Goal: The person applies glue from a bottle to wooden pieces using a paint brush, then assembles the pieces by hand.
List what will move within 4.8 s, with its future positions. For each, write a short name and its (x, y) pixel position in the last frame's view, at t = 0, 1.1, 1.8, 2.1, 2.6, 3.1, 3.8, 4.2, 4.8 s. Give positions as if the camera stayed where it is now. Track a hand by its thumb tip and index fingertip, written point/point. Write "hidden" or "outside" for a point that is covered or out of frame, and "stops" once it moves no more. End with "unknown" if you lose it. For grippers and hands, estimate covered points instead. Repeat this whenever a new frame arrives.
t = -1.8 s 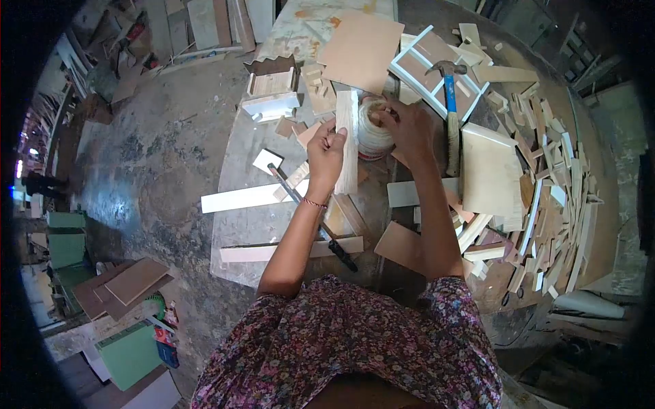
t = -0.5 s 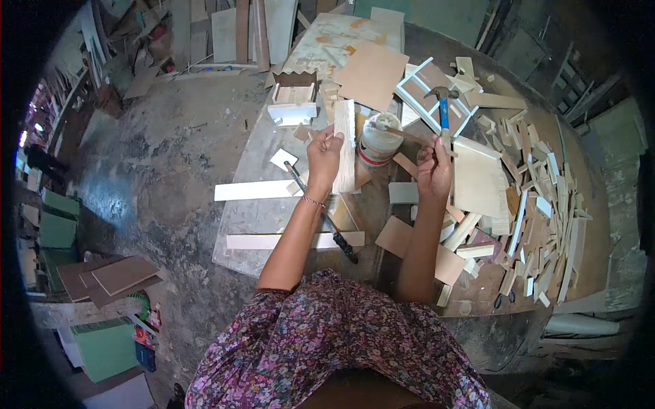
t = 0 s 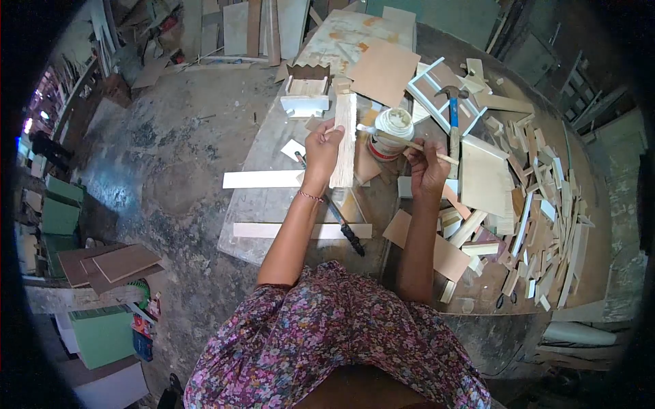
wooden-handled paint brush: (407, 144) (410, 149) (408, 150) (406, 151) (408, 152) (410, 158) (411, 159) (410, 155) (406, 161)
left hand: (343, 128)/(342, 121) (348, 126)/(346, 120) (346, 127)/(345, 120) (347, 128)/(346, 123) (352, 129)/(350, 123) (351, 126)/(349, 119) (348, 127)/(350, 124) stops
right hand: (431, 144)/(428, 141) (426, 147)/(430, 144) (425, 150)/(428, 146) (424, 151)/(426, 146) (411, 146)/(410, 140) (409, 150)/(406, 147) (410, 154)/(407, 150) (406, 149)/(404, 146) (403, 159)/(401, 154)

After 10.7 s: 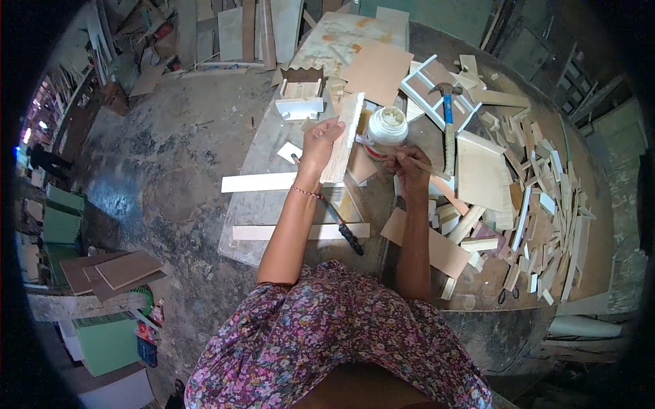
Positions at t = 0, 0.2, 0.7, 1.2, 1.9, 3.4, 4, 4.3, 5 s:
stack of pale wooden strips: (345, 139) (344, 139) (346, 141) (345, 140) (345, 136) (345, 133) (348, 132) (349, 131) (356, 128)
wooden-handled paint brush: (403, 156) (408, 151) (405, 157) (404, 158) (402, 156) (402, 153) (406, 153) (412, 154) (399, 115)
right hand: (403, 153)/(401, 151) (408, 148)/(407, 147) (401, 151)/(400, 153) (400, 155)/(399, 154) (400, 155)/(399, 148) (402, 151)/(399, 147) (402, 147)/(398, 149) (409, 148)/(407, 149) (391, 113)/(402, 118)

